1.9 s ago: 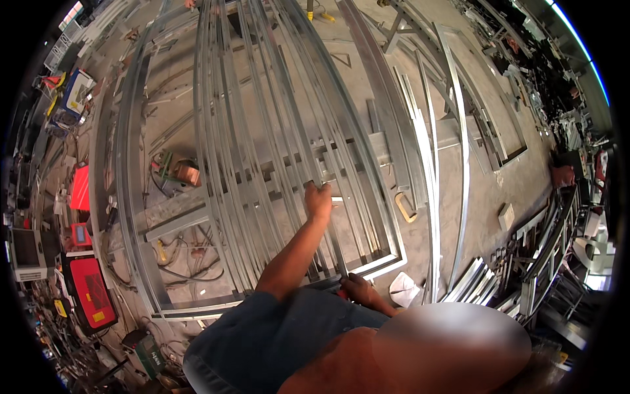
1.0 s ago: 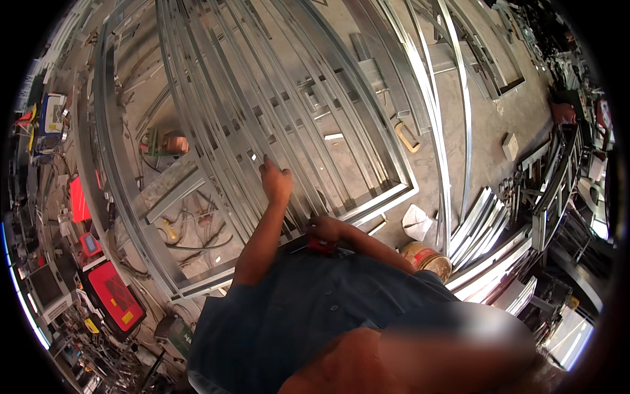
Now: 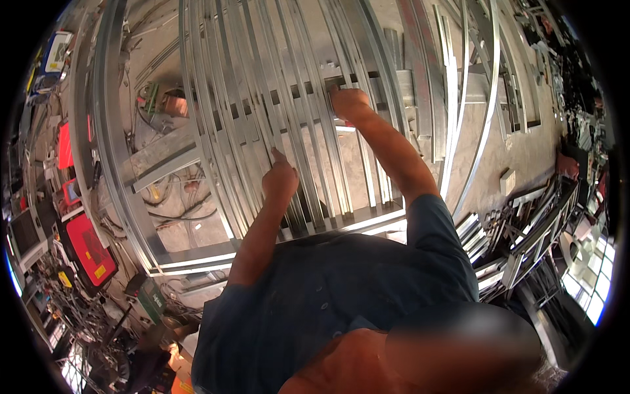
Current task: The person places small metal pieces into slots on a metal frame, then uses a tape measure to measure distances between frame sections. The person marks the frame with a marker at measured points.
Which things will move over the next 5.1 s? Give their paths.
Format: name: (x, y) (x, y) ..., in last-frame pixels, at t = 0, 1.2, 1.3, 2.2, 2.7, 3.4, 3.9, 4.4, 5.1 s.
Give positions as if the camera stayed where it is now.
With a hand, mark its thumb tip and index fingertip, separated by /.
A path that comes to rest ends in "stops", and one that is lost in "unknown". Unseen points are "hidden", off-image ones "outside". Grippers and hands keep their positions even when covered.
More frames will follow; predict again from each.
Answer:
red tape measure: (349, 121) (374, 195) (370, 205) (353, 203) (319, 173) (343, 184) (349, 193) (345, 192) (267, 227)
short silver metal spacer: (334, 91) (367, 168) (363, 181) (342, 178) (314, 147) (337, 160) (345, 172) (344, 169) hidden
small metal spacer piece: hidden hidden hidden hidden (275, 115) (197, 169) (216, 178) (225, 177) hidden
left hand: (294, 170)/(272, 149) (291, 173)/(281, 159) (294, 175)/(289, 166) (302, 169)/(295, 160) (280, 125)/(270, 119) (205, 162)/(193, 163) (211, 167)/(214, 164) (219, 167)/(218, 161) (273, 236)/(265, 211)
right hand: (343, 106)/(341, 93) (367, 175)/(366, 174) (365, 184)/(364, 183) (348, 184)/(346, 184) (309, 152)/(310, 143) (335, 164)/(333, 157) (344, 177)/(342, 172) (341, 174)/(340, 173) (270, 218)/(265, 206)

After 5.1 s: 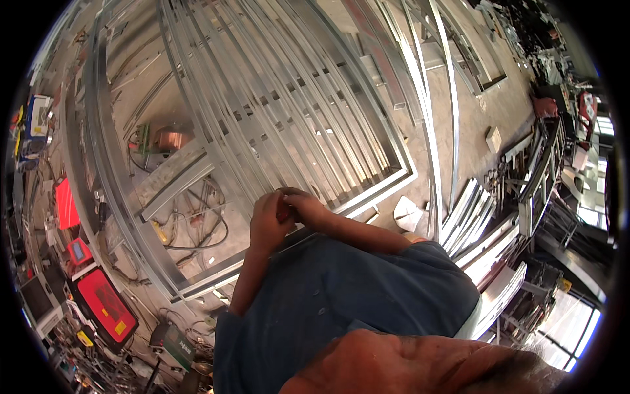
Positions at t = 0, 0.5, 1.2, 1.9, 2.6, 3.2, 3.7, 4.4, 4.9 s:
red tape measure: (283, 210) (199, 235) (182, 199) (182, 183) (183, 180) (182, 180) (217, 198) (183, 207) (171, 196)
left hand: (291, 217)/(279, 193) (205, 241)/(208, 230) (183, 202)/(185, 193) (186, 187)/(189, 175) (186, 186)/(189, 175) (185, 185)/(189, 174) (222, 205)/(225, 192) (184, 211)/(186, 202) (173, 201)/(176, 191)
right hand: (285, 199)/(277, 193) (323, 157)/(319, 157) (334, 94)/(341, 102) (344, 91)/(344, 96) (348, 93)/(348, 97) (345, 91)/(345, 94) (239, 161)/(240, 166) (298, 118)/(296, 125) (290, 111)/(288, 121)

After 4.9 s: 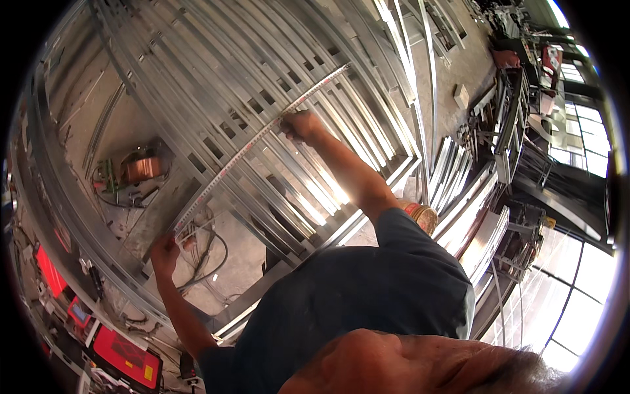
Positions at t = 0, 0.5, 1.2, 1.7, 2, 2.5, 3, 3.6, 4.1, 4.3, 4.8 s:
red tape measure: (168, 242) (167, 234) (166, 233) stops
left hand: (173, 247)/(172, 234) (169, 240)/(169, 226) (169, 238)/(169, 225) (174, 235)/(171, 223) (175, 233)/(171, 221) (175, 232)/(172, 220) (173, 234)/(171, 221) (170, 234)/(169, 221) (170, 230)/(167, 220) (167, 232)/(166, 220) (174, 230)/(170, 221)
right hand: (284, 114)/(282, 125) (281, 136)/(281, 138) (247, 168)/(246, 142) (247, 161)/(245, 140) (250, 161)/(247, 141) (253, 172)/(248, 150) (251, 171)/(247, 149) (278, 166)/(287, 141) (315, 137)/(329, 118) (320, 135)/(334, 119) (344, 109)/(358, 95)

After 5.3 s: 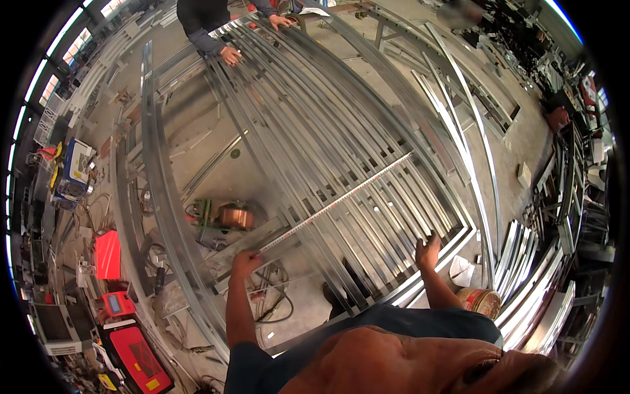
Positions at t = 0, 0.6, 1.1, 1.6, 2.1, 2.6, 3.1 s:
right hand: (421, 240)/(432, 231) (433, 258)/(426, 270) stops

